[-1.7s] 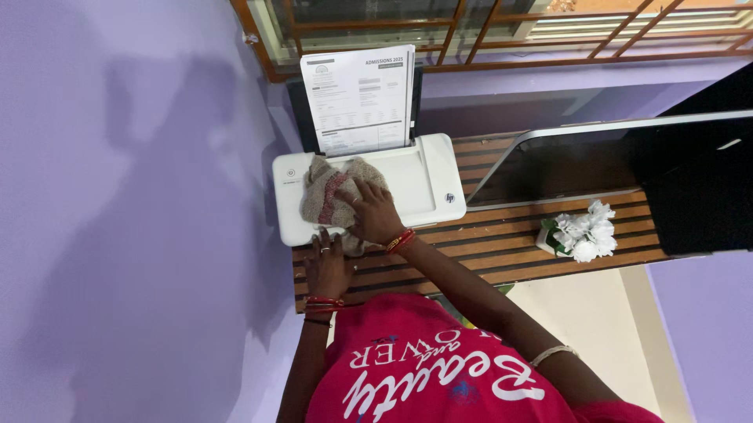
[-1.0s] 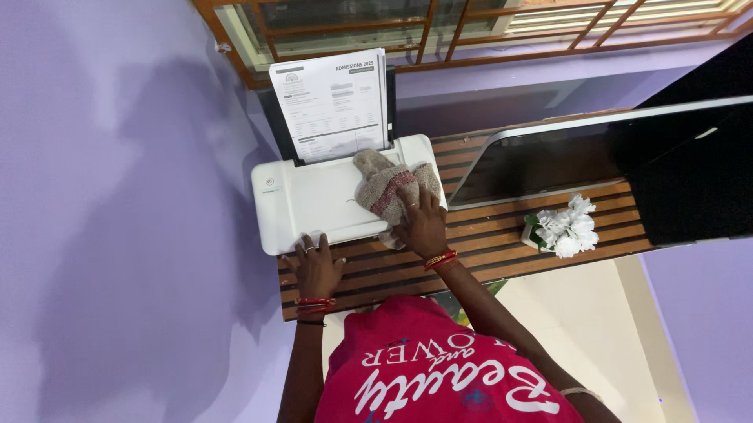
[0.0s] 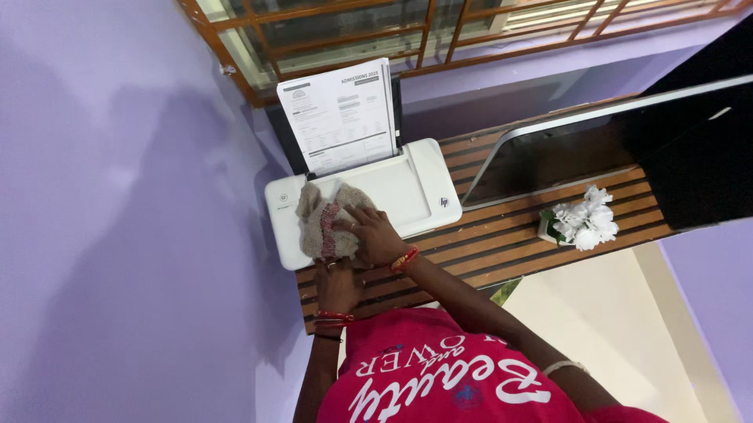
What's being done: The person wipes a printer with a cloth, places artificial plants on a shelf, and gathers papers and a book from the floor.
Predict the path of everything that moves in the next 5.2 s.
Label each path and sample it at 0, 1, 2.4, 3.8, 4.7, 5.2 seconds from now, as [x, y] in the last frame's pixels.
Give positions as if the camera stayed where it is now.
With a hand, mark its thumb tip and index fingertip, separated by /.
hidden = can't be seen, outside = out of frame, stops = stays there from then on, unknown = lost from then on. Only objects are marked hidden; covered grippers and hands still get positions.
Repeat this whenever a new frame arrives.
beige knitted cloth with red stripe: [329, 220] [564, 128] [735, 105] [480, 243] [522, 357] [363, 328]
left hand: [362, 279]/[344, 245] [526, 189]/[522, 149] [575, 148]/[590, 109] [490, 256]/[480, 213] [509, 348]/[510, 331] [369, 337]/[344, 321]
right hand: [357, 255]/[334, 224] [554, 175]/[592, 136] [691, 114]/outside [469, 262]/[469, 247] [522, 404]/[542, 359] outside/[486, 390]

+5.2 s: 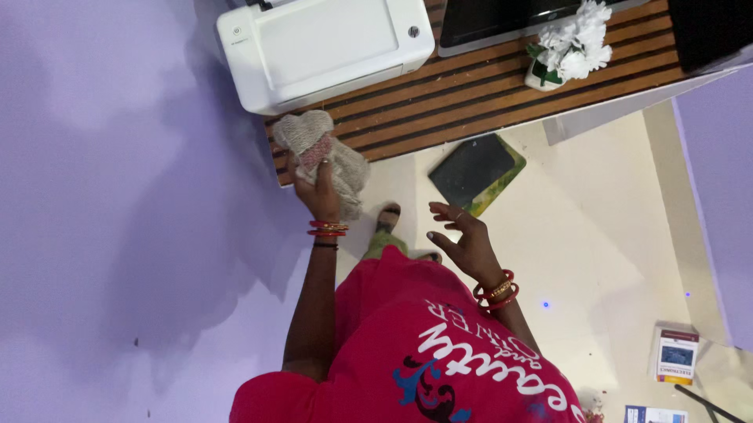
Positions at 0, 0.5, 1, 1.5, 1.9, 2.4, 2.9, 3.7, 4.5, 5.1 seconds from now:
beige knitted cloth with red stripe: [320, 155] [285, 130] [293, 140] [293, 140] [293, 140] [293, 140] hidden hidden hidden hidden
left hand: [326, 164]/[301, 148] [333, 161]/[302, 137] [435, 162]/[437, 125] [505, 216]/[521, 182] [558, 250]/[582, 216] [625, 276]/[666, 249] [682, 264]/[744, 259] [711, 365]/outside outside outside
right hand: [429, 237]/[433, 204] [416, 199]/[422, 169] [424, 182]/[439, 147] [516, 212]/[528, 187] [576, 248]/[594, 224] [653, 271]/[683, 255] [734, 263]/outside outside outside outside

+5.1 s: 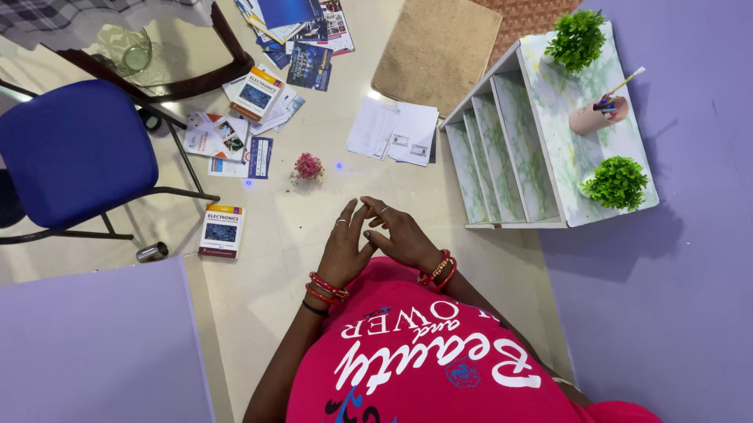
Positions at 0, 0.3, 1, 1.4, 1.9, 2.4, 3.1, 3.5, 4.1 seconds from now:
pink artificial flower bunch: [308, 166] [308, 166] [308, 166] [308, 166] [308, 166] [307, 169] [313, 149] [310, 165] [306, 165]
left hand: [378, 242]/[365, 202] [371, 217]/[360, 179] [354, 144]/[331, 115] [329, 148]/[308, 130] [323, 170]/[307, 156] [313, 176]/[297, 167] [313, 169]/[299, 160] [318, 179]/[305, 171] [312, 186]/[303, 186]
right hand: [367, 234]/[363, 196] [367, 207]/[361, 169] [348, 132]/[330, 106] [331, 138]/[318, 117] [314, 157]/[307, 144] [316, 181]/[305, 163] [312, 156]/[312, 145] [311, 172]/[311, 163] [312, 171]/[310, 151]

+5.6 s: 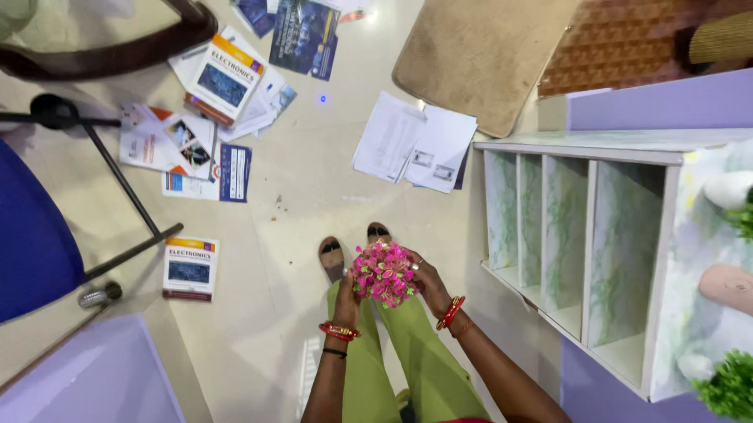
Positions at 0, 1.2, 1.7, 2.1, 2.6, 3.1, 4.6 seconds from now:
pink artificial flower bunch: [382, 274] [556, 390] [642, 375] [697, 354] [699, 336] [687, 315] [696, 257]
small white flower pot: hidden outside outside outside hidden hidden [683, 301]
pink pen holder with pens: [727, 288] [727, 288] [727, 288] [727, 288] [744, 299] outside outside
left hand: [347, 272]/[362, 260] outside outside outside outside outside [686, 367]/[714, 337]
right hand: [413, 263]/[398, 250] outside outside [706, 412]/outside [712, 307]/outside outside [648, 305]/[704, 297]

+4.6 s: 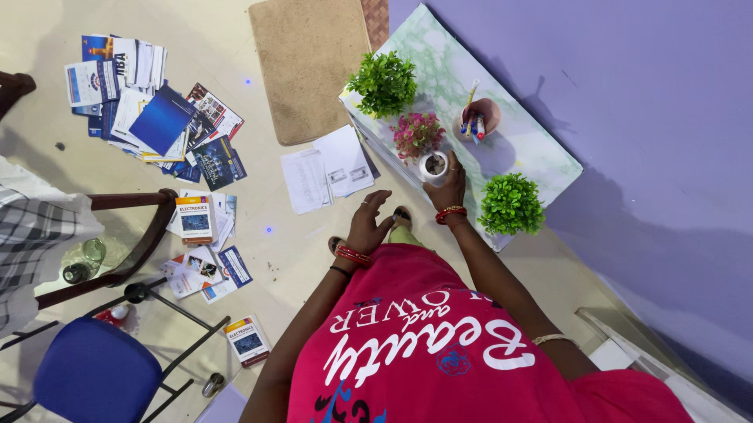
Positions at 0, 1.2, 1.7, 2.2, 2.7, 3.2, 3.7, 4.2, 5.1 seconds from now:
pink artificial flower bunch: [416, 134] [432, 144] [443, 149] [432, 167] [454, 166] [446, 167] [440, 170] [443, 170] [436, 175]
left hand: [394, 220]/[390, 191] [372, 230]/[370, 206] [364, 231]/[361, 208] [390, 228]/[393, 205] [427, 200]/[445, 166] [417, 199]/[437, 178] [410, 204]/[429, 186] [404, 219]/[419, 199] [382, 225]/[391, 203]
right hand: [423, 185]/[449, 153] [438, 164]/[441, 160] [447, 177]/[453, 180] [437, 200]/[443, 202] [452, 199]/[455, 201] [445, 201]/[448, 201] [438, 186]/[447, 160] [445, 190]/[434, 175] [428, 208]/[451, 178]

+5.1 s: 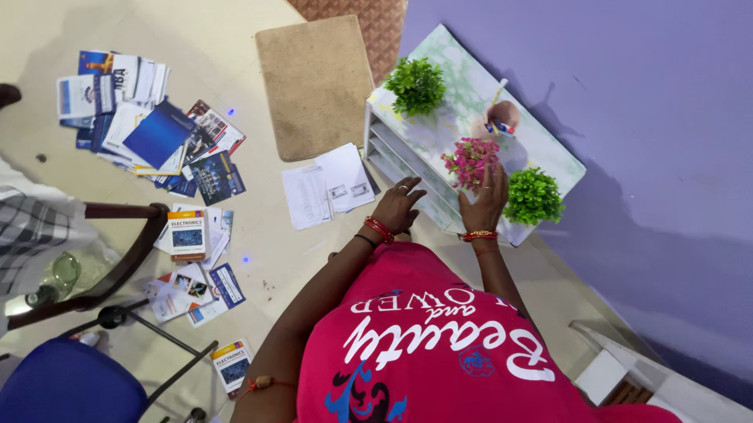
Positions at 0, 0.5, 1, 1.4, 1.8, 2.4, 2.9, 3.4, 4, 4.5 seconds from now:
left hand: [414, 214]/[424, 192] [375, 217]/[379, 194] [310, 226]/[300, 206] [284, 243]/[268, 230] [251, 282]/[230, 275] [178, 348]/[159, 342] [200, 338]/[188, 335] [245, 332]/[237, 334] [252, 352]/[246, 356] [252, 354]/[248, 358]
right hand: [459, 196]/[484, 165] [436, 197]/[455, 168] [350, 195]/[347, 163] [304, 179]/[282, 148] [251, 222]/[215, 202] [155, 311]/[107, 302] [165, 312]/[128, 310] [217, 310]/[194, 314] [254, 325]/[242, 324] unknown

